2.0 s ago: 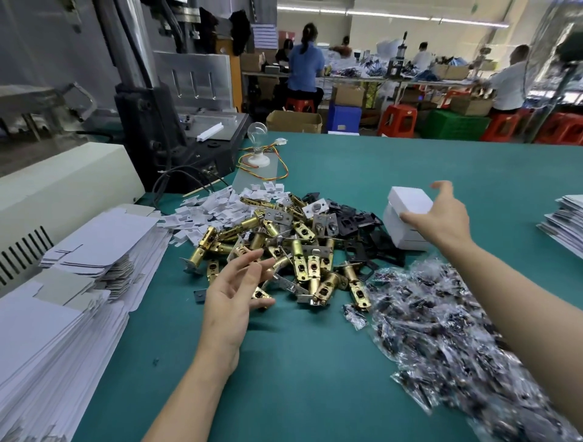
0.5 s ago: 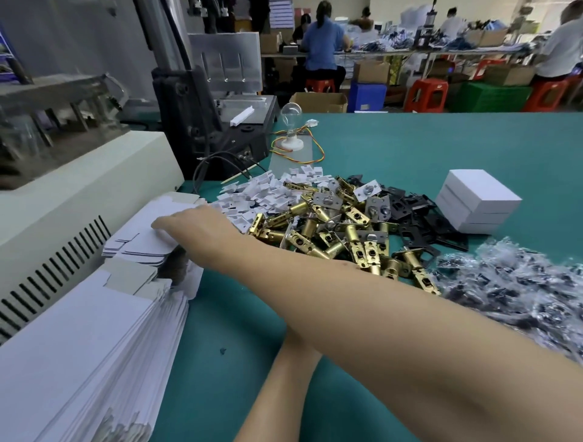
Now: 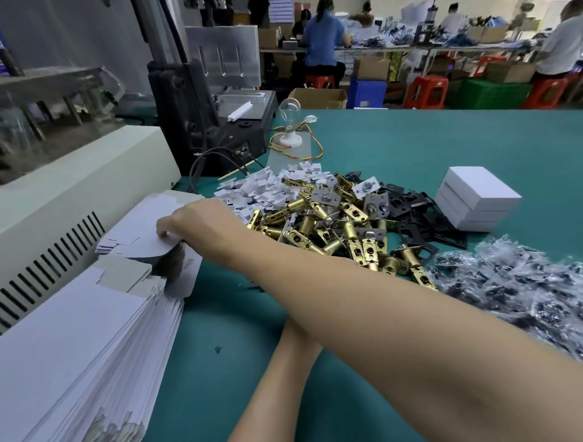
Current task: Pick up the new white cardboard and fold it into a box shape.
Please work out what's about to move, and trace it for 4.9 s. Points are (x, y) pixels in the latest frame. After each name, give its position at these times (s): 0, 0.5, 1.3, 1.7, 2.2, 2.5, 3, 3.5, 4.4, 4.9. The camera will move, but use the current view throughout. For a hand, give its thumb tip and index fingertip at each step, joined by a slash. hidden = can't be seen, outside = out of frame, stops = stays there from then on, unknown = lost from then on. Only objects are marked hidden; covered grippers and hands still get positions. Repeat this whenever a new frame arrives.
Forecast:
white cardboard box: (146, 225) (305, 187) (359, 293) (364, 287) (365, 286) (370, 283) (369, 281) (378, 302) (375, 304) (374, 305)
right hand: (198, 232)/(174, 234) (341, 164)/(353, 131) (380, 269)/(373, 239) (383, 272)/(406, 262) (387, 253)/(383, 248) (392, 250)/(388, 244) (396, 249)/(395, 220) (394, 257)/(380, 250) (388, 259)/(389, 226) (388, 259)/(392, 232)

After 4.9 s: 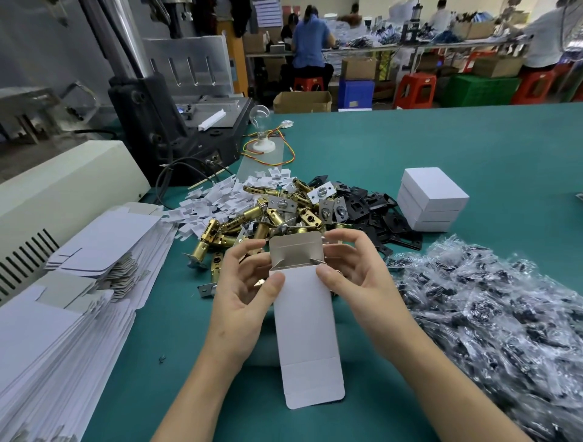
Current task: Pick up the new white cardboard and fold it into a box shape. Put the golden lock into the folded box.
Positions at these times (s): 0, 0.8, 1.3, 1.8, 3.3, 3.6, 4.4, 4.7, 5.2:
white cardboard box: (305, 312) (304, 318) (298, 334) (312, 325) (329, 325) (318, 321) (289, 284) (308, 300) (313, 304)
golden door latch: (337, 276) (337, 276) (337, 276) (337, 276) (337, 276) (337, 276) (337, 276) (362, 264) (364, 268)
left hand: (280, 274)/(270, 246) (279, 271)/(274, 239) (276, 267)/(287, 273) (266, 270)/(276, 255) (286, 275)/(298, 259) (270, 264)/(285, 259) (290, 289)/(289, 276) (309, 307)/(305, 286) (315, 312)/(312, 287)
right hand: (316, 266)/(322, 239) (315, 268)/(309, 261) (300, 285)/(300, 265) (301, 292)/(294, 264) (310, 277)/(304, 256) (320, 261)/(304, 251) (338, 250)/(330, 245) (358, 268)/(357, 258) (360, 281)/(364, 257)

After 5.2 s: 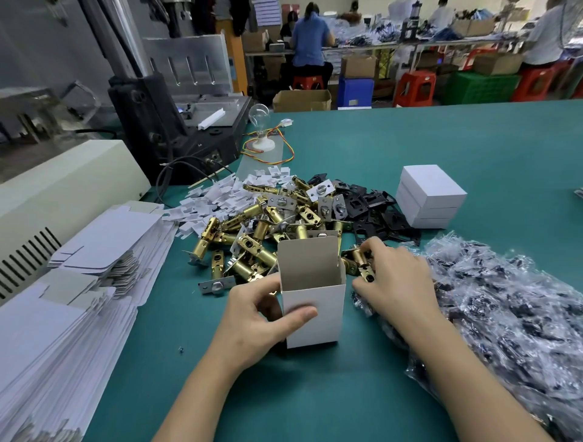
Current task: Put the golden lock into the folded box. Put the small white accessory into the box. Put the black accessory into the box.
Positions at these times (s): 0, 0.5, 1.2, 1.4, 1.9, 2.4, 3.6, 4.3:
white cardboard box: (312, 299) (310, 296) (310, 296) (309, 299) (316, 299) (325, 304) (312, 286) (309, 290)
golden door latch: (363, 264) (378, 228) (323, 242) (320, 245) (316, 283) hidden hidden hidden
small white plastic accessory: hidden hidden hidden hidden hidden hidden (257, 175) (302, 252)
left hand: (314, 307)/(311, 283) (316, 314)/(308, 278) (317, 306)/(304, 269) (322, 306)/(308, 273) (320, 320)/(314, 286) (325, 328)/(316, 309) (319, 307)/(309, 279) (319, 306)/(311, 278)
right hand: (359, 277)/(363, 253) (374, 219)/(391, 209) (311, 235)/(333, 209) (311, 254)/(329, 240) (299, 198)/(315, 209) (230, 194)/(235, 198) (260, 167)/(269, 165) (305, 249)/(311, 246)

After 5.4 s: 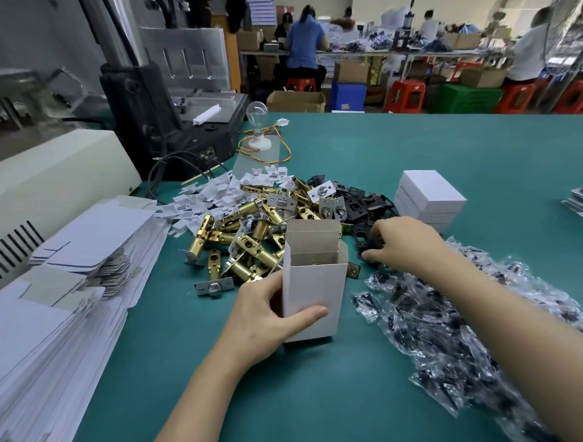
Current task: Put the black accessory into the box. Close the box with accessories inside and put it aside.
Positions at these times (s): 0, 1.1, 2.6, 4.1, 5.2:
white cardboard box: (313, 287) (313, 288) (312, 291) (311, 285) (297, 287)
black strike plate: (367, 241) (363, 261) (320, 245) hidden hidden
small clear bag of screws: (366, 307) (366, 307) (366, 307) (361, 213) hidden
left hand: (328, 308)/(317, 267) (326, 309)/(317, 273) (320, 304)/(303, 272) (318, 301)/(302, 263) (293, 275)/(281, 250)
right hand: (362, 252)/(379, 240) (357, 269)/(354, 245) (323, 233)/(330, 242) (362, 218)/(360, 199) (317, 260)/(311, 248)

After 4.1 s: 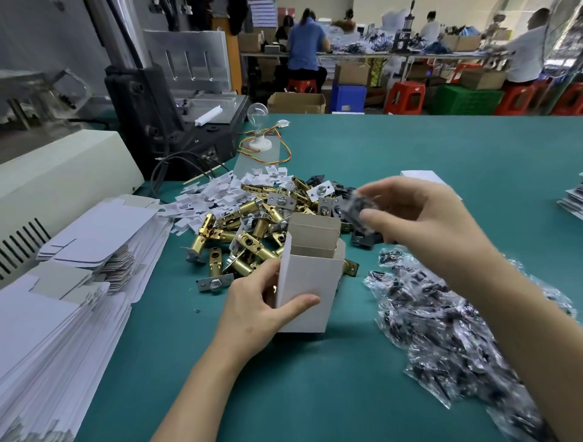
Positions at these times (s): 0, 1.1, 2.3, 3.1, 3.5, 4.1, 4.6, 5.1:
white cardboard box: (309, 281) (295, 282) (298, 292) stops
left hand: (315, 296)/(300, 260) (292, 271)/(280, 247) (275, 260)/(285, 253) (275, 257)/(288, 251) (275, 254)/(289, 247) (276, 253)/(287, 251) (281, 256)/(289, 252) (283, 261)/(288, 253)
right hand: (358, 215)/(356, 197) (314, 256)/(308, 245) (322, 260)/(304, 258) (311, 265)/(303, 251) (314, 264)/(303, 253) (312, 260)/(303, 252) (312, 263)/(303, 255) (308, 275)/(305, 256)

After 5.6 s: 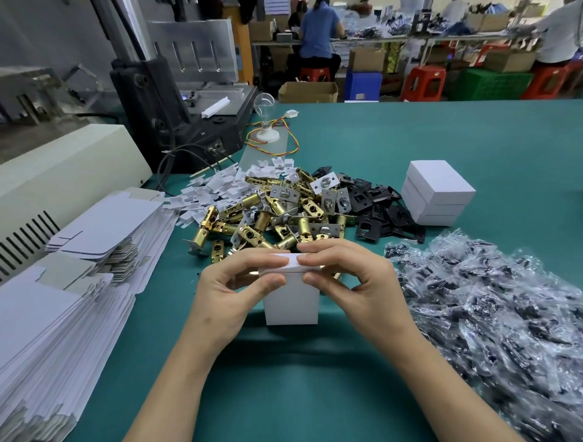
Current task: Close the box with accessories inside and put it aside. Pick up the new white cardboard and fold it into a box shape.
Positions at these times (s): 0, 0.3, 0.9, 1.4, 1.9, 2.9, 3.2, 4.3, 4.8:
white cardboard box: (291, 291) (293, 291) (291, 290) (293, 288) (293, 280) (438, 157) (439, 163) (431, 169) (431, 169)
flat white cardboard blank: (108, 223) (108, 223) (108, 223) (108, 223) (108, 223) (108, 223) (108, 223) (108, 223) (96, 225)
left hand: (284, 273)/(285, 256) (286, 272)/(292, 253) (290, 273)/(295, 248) (282, 265)/(288, 253) (284, 268)/(278, 226) (263, 243)/(271, 228) (282, 253)/(293, 240) unknown
right hand: (307, 274)/(301, 260) (308, 274)/(301, 258) (305, 276)/(307, 255) (306, 272)/(309, 261) (317, 261)/(314, 239) (428, 174)/(457, 154) (429, 181)/(457, 161) (150, 227)/(109, 215) (159, 224)/(138, 227)

